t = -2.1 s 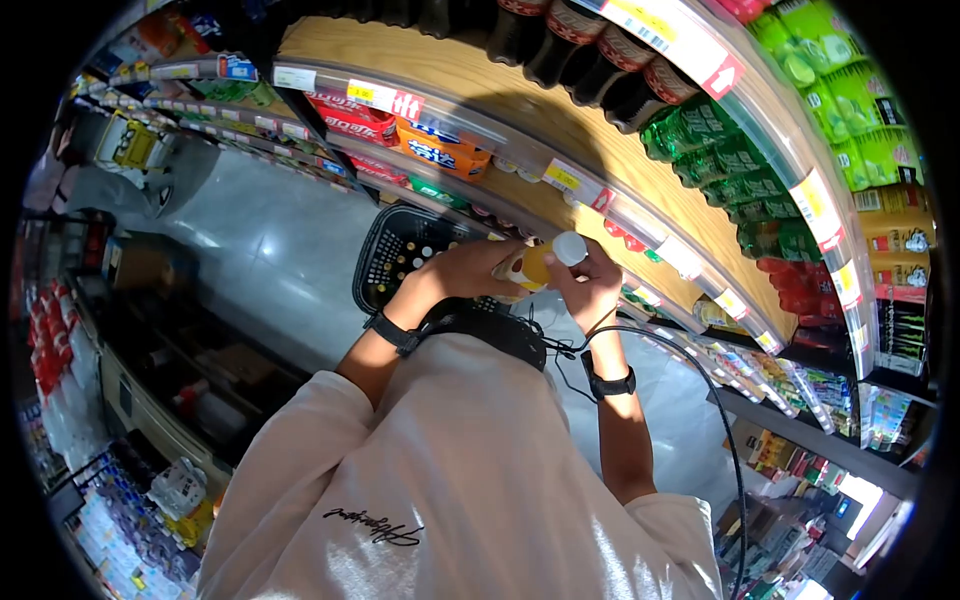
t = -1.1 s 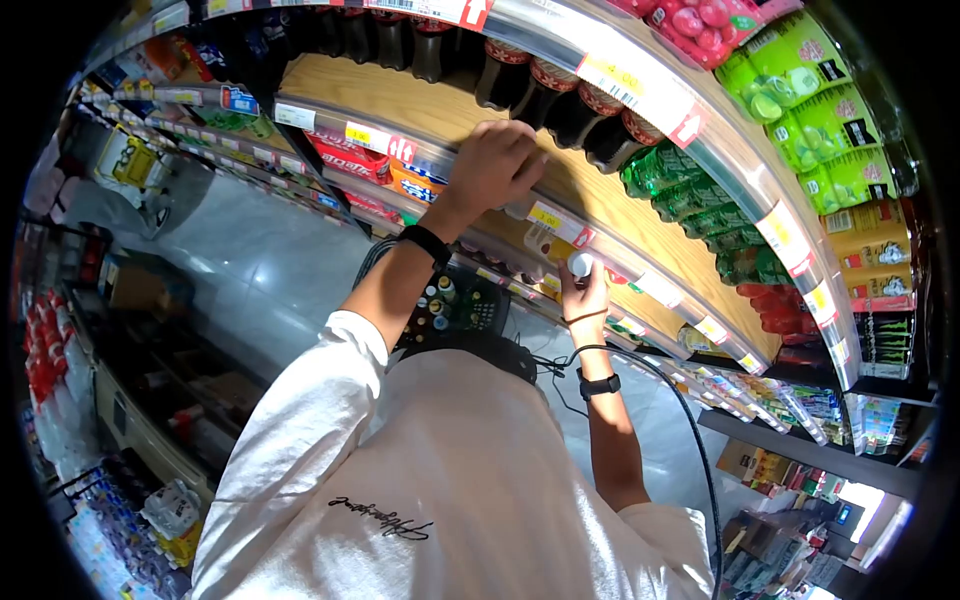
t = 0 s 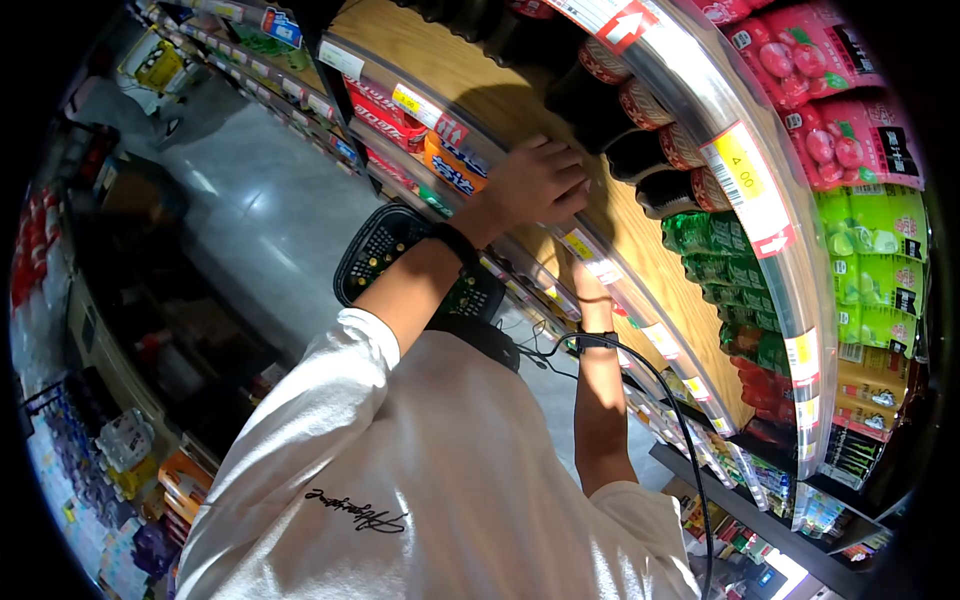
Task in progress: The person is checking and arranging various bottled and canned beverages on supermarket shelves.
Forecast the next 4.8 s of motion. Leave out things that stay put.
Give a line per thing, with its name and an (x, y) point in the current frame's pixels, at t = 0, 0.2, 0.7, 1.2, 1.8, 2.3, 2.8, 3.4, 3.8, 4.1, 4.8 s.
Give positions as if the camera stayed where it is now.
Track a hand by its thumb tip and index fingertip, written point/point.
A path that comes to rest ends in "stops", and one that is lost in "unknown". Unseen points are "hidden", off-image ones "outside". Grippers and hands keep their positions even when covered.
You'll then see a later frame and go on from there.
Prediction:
yellow fruit-print bottle with white cap: hidden hidden (542, 251) (581, 339) (522, 297) hidden hidden hidden hidden hidden hidden
orange-yellow drink bottle with white cap: hidden hidden hidden hidden hidden hidden hidden hidden (519, 237) (503, 298) (514, 307)
left hand: (584, 181)/(570, 179) (584, 180)/(569, 178) (583, 181)/(572, 177) (563, 323)/(589, 282) (488, 303)/(502, 276) (416, 309)/(420, 294) (419, 298)/(419, 282) (405, 285)/(401, 272) (431, 294)/(430, 274) (493, 320)/(508, 257) (520, 313)/(536, 283)
right hand: (565, 241)/(575, 231) (565, 238)/(576, 224) (534, 255)/(557, 237) (633, 315)/(639, 316) (547, 309)/(559, 287) (554, 241)/(563, 245) (552, 229)/(562, 227) (529, 221)/(540, 218) (518, 255)/(535, 227) (514, 319)/(535, 280) (547, 360)/(567, 334)

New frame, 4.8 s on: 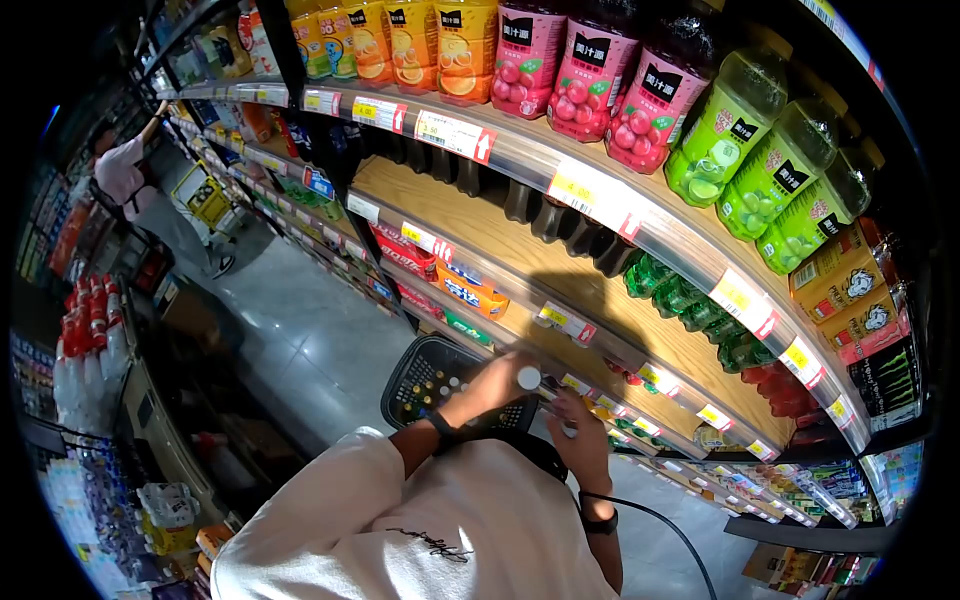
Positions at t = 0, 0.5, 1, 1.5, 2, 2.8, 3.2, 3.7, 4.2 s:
orange-yellow drink bottle with white cap: (521, 382) (518, 318) (518, 317) (517, 316) (517, 315) hidden hidden hidden hidden
left hand: (528, 387)/(536, 359) (538, 317)/(529, 307) (537, 304)/(533, 297) (528, 298)/(531, 294) (527, 346)/(522, 318) (538, 313)/(537, 304) (540, 311)/(539, 301) (540, 312)/(540, 303) (542, 321)/(540, 316)
right hand: (549, 413)/(562, 387) (622, 473)/(618, 471) (608, 489)/(606, 487) (588, 477)/(587, 476) (593, 485)/(592, 485) (602, 511)/(600, 512) (600, 515)/(597, 516) (584, 522)/(582, 522) (596, 507)/(595, 508)

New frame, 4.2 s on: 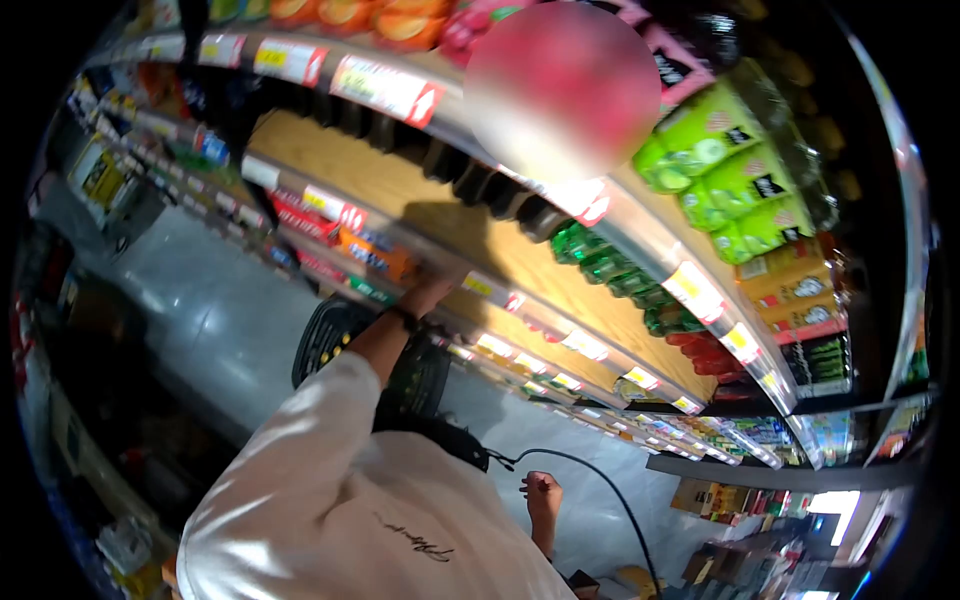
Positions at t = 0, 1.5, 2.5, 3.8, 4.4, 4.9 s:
green juice bottle with yellow cap: (765, 225) (834, 309) (821, 353) (848, 218) stops
green juice bottle with yellow cap: (742, 183) (742, 183) (742, 183) (742, 183) (742, 183) (760, 169)
left hand: (456, 283)/(454, 278) (444, 350)/(454, 327) (606, 286)/(648, 209) (599, 163)/(613, 153) (600, 165)/(612, 155) (607, 173)/(610, 150)
right hand: (532, 469)/(530, 469) (817, 320)/(875, 339) (776, 346)/(868, 373) (738, 256)/(748, 258) (737, 250)/(757, 243) (768, 156)/(797, 140)

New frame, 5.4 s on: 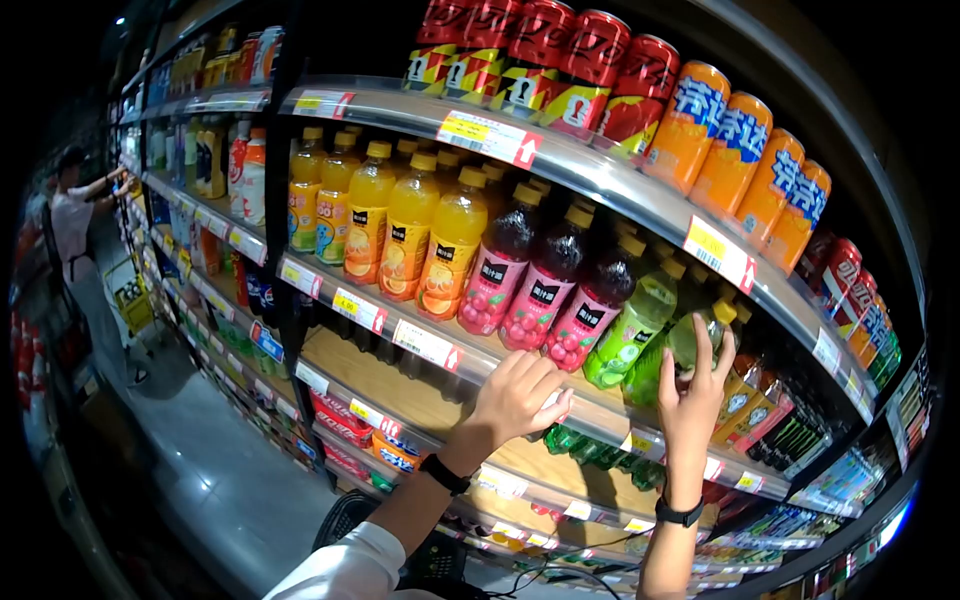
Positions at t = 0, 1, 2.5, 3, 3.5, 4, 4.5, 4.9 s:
green juice bottle with yellow cap: (690, 348) (672, 439) (684, 327) (692, 323) stops
green juice bottle with yellow cap: (633, 325) (633, 325) (633, 325) (638, 316) (654, 356) (666, 352) (646, 323) (645, 309)
left hand: (566, 388)/(560, 376) (631, 451)/(659, 399) (632, 411)/(633, 392) (616, 417)/(608, 407) (612, 394)/(614, 373) (616, 385)/(620, 334) (612, 370)/(615, 315) (610, 374)/(619, 318)
right hand: (674, 350)/(699, 311) (646, 450)/(669, 454) (667, 344)/(695, 314) (633, 324)/(659, 289) (627, 373)/(648, 353) (638, 372)/(673, 351) (632, 335)/(666, 288) (629, 329)/(655, 288)

